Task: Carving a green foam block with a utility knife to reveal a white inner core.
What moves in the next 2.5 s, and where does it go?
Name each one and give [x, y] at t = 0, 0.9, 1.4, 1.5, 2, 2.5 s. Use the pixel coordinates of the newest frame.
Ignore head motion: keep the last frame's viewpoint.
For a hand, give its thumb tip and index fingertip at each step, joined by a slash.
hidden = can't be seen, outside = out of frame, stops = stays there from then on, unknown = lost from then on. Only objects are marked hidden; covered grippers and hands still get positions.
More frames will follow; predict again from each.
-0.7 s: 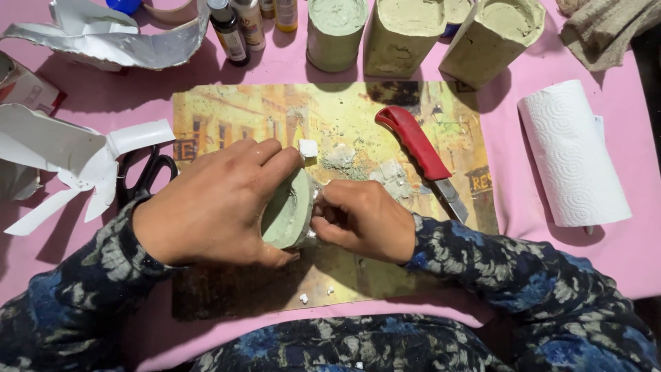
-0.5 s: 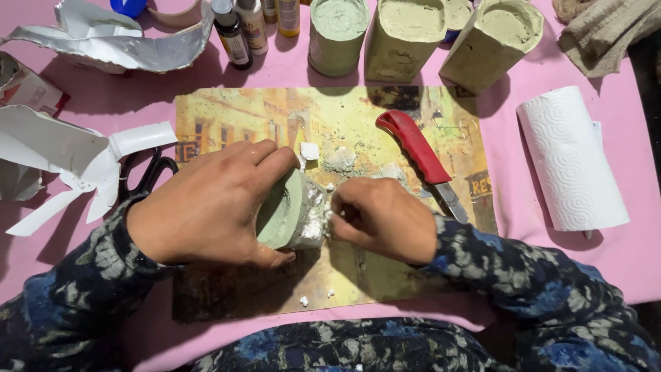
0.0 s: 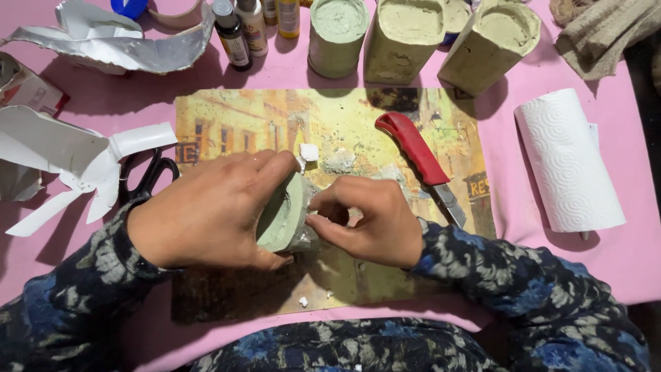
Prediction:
right hand: [314, 221]/[316, 206] [319, 219]/[323, 206] [306, 224]/[307, 210] [303, 230]/[306, 212] [306, 235]/[313, 211] [316, 222]/[319, 214]

